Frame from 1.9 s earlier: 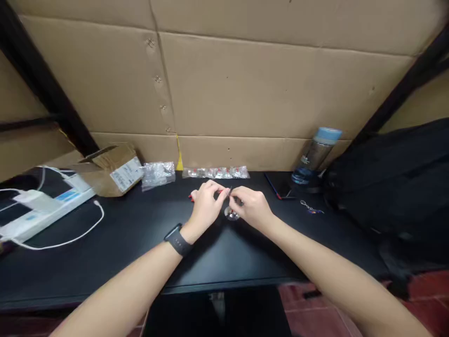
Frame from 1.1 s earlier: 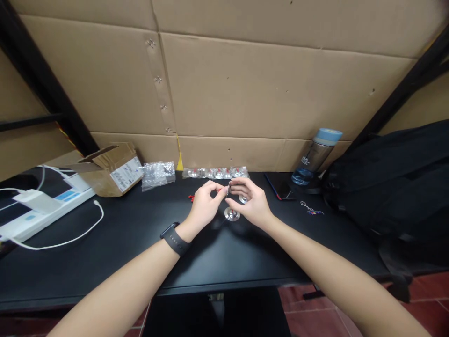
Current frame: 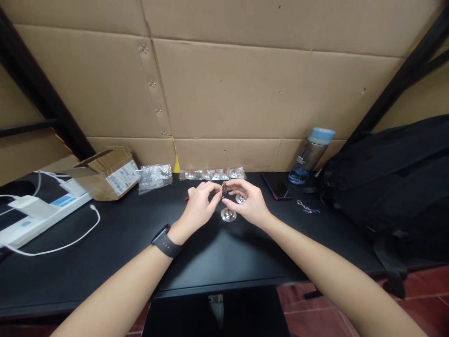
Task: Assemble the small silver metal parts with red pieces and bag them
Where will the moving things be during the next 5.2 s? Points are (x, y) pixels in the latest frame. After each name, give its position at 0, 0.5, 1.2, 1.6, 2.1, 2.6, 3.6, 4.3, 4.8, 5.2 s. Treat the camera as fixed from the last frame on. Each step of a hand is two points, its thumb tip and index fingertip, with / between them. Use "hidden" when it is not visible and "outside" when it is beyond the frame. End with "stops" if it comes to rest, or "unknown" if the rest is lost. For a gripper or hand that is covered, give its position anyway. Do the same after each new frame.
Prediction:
round silver metal disc: (224, 189) (223, 190) (223, 191) (224, 191) (224, 192) (230, 200) (228, 198) (226, 190) (223, 196) (227, 189)
round silver metal disc: (228, 214) (228, 214) (228, 214) (228, 214) (228, 214) (228, 214) (220, 199) (223, 191) (221, 196) (226, 189)
left hand: (220, 192)/(222, 194) (222, 191)/(223, 192) (220, 193)/(223, 192) (221, 191)/(222, 194) (221, 190)/(223, 188) (228, 198)/(229, 196) (219, 195)/(221, 196) (223, 191)/(220, 192) (220, 188)/(218, 188) (219, 185)/(224, 185)
right hand: (224, 203)/(226, 186) (225, 203)/(225, 186) (223, 204)/(225, 187) (228, 193)/(224, 196) (228, 194)/(227, 198) (232, 192)/(231, 196) (233, 199)/(232, 200) (228, 196)/(228, 194) (226, 196)/(222, 187) (226, 197)/(226, 184)

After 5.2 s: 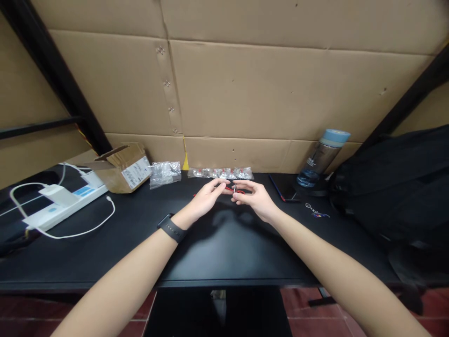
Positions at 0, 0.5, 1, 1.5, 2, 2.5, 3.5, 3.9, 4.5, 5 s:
round silver metal disc: (235, 188) (239, 189) (241, 185) (244, 183) (250, 181) (256, 193) (241, 209) (241, 201) (234, 198) (234, 195)
round silver metal disc: (234, 188) (238, 189) (240, 185) (244, 183) (250, 181) (256, 194) (239, 210) (241, 202) (234, 199) (233, 196)
small clear plastic bag: hidden hidden (170, 176) (191, 173) (229, 193) (229, 192) (231, 200) (236, 205) (235, 207) (234, 194)
left hand: (227, 184)/(231, 184) (171, 184)/(169, 174) (164, 184)/(166, 175) (193, 174)/(195, 174) (223, 209)/(227, 207) (230, 209)/(237, 206) (232, 228)/(244, 223) (228, 230)/(243, 224) (225, 209)/(232, 198) (227, 199)/(226, 202)
right hand: (234, 196)/(234, 183) (239, 196)/(237, 182) (241, 193)/(240, 180) (243, 191)/(242, 178) (250, 188)/(248, 175) (253, 202)/(249, 194) (244, 217)/(241, 211) (239, 205)/(242, 198) (248, 205)/(240, 196) (242, 198)/(242, 201)

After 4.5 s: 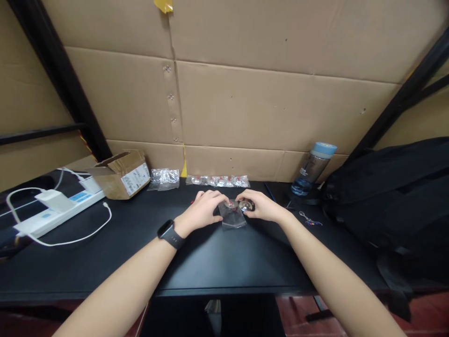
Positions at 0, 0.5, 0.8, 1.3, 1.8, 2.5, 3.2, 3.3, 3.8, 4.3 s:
round silver metal disc: (231, 205) (231, 203) (231, 200) (234, 203) (232, 202) (230, 202) (201, 176) (202, 177) hidden hidden
round silver metal disc: (231, 206) (230, 203) (231, 200) (233, 203) (232, 202) (229, 202) (201, 177) (201, 178) hidden hidden
small clear plastic bag: (232, 214) (232, 202) (231, 198) (233, 199) (232, 200) (229, 204) (200, 176) (201, 176) (199, 181) (199, 181)
left hand: (222, 216)/(229, 206) (224, 206)/(223, 209) (224, 205)/(224, 194) (222, 196)/(226, 192) (222, 205)/(225, 197) (224, 200)/(225, 202) (199, 172)/(197, 174) (200, 173)/(198, 175) (201, 198)/(201, 198) (194, 199)/(195, 202)
right hand: (244, 212)/(237, 203) (239, 205)/(239, 208) (240, 202)/(238, 193) (243, 194)/(238, 189) (235, 208)/(234, 194) (233, 204)/(231, 203) (247, 195)/(245, 181) (247, 196)/(244, 182) (246, 210)/(240, 203) (245, 208)/(242, 198)

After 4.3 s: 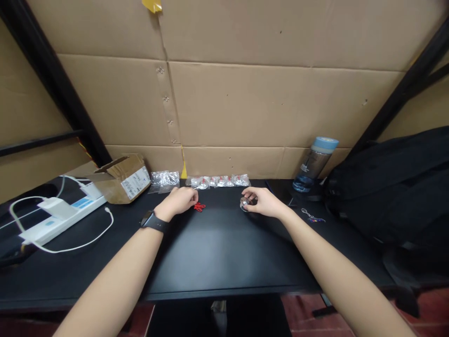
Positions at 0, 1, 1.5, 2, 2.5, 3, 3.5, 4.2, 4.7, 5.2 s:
round silver metal disc: (247, 201) (232, 196) (230, 196) (231, 196) (233, 212) stops
round silver metal disc: hidden hidden hidden hidden hidden hidden (247, 205) (252, 198) (249, 196) (232, 197)
small clear plastic bag: hidden hidden hidden hidden hidden hidden (179, 182) (233, 193) (233, 193) hidden
small red piece: hidden (229, 198) (228, 198) (229, 197) (232, 205) (234, 212) (237, 213) (237, 213) (237, 213) hidden
left hand: (194, 200)/(195, 203) (228, 198)/(230, 199) (227, 198)/(229, 200) (227, 197)/(228, 198) (229, 201)/(232, 197) (199, 194)/(205, 191) (180, 187)/(184, 186) (204, 201)/(207, 203) (205, 199)/(203, 202) (231, 201)/(232, 197)
right hand: (246, 207)/(243, 197) (233, 207)/(234, 192) (232, 208)/(233, 195) (232, 205)/(231, 201) (235, 206)/(236, 209) (236, 209)/(238, 213) (248, 211)/(242, 207) (248, 206)/(245, 199) (247, 204)/(242, 196) (237, 207)/(234, 192)

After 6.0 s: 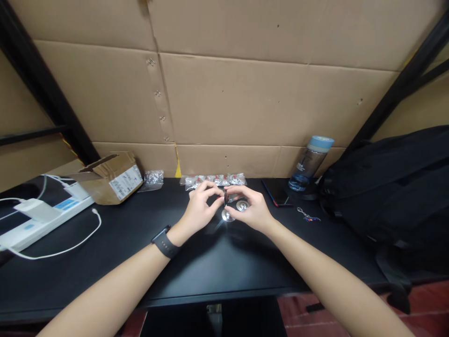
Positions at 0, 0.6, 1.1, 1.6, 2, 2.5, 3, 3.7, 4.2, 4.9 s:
right hand: (229, 209)/(228, 193) (226, 209)/(226, 193) (225, 210)/(225, 195) (227, 206)/(226, 194) (226, 208)/(227, 194) (229, 209)/(227, 192) (226, 209)/(226, 195) (225, 209)/(227, 196) (225, 209)/(226, 196) (229, 198)/(226, 198)

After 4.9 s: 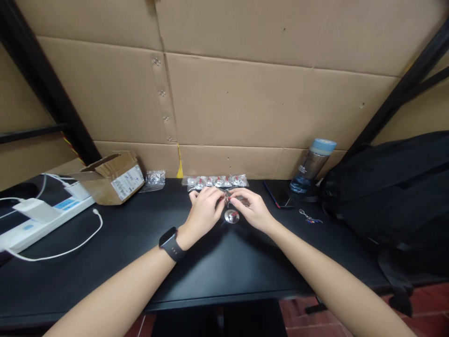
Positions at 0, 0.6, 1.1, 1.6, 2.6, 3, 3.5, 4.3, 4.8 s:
round silver metal disc: (232, 216) (232, 216) (232, 216) (232, 216) (233, 211) (228, 198) (228, 200) (238, 188) (251, 204)
round silver metal disc: (227, 198) (233, 205) (238, 208) (246, 208) (241, 210) (234, 198) (231, 200) (240, 188) (252, 203)
small clear plastic bag: hidden hidden (234, 195) (234, 195) (234, 195) hidden hidden (225, 198) (231, 204)
small red piece: hidden hidden hidden (235, 214) (228, 212) hidden hidden (235, 188) hidden
small red piece: (229, 199) (236, 202) (241, 204) (249, 206) (245, 210) (237, 198) (234, 201) (247, 202) (254, 202)
left hand: (224, 199)/(225, 202) (231, 205)/(234, 202) (216, 205)/(229, 194) (222, 211)/(226, 207) (230, 206)/(231, 208) (225, 196)/(224, 197) (225, 197)/(225, 199) (222, 213)/(225, 208) (226, 230)/(236, 224)
right hand: (233, 200)/(230, 199) (236, 202)/(234, 204) (244, 200)/(244, 205) (251, 201)/(252, 205) (247, 209)/(245, 211) (238, 198)/(238, 198) (233, 201)/(228, 192) (244, 190)/(241, 181) (250, 212)/(240, 199)

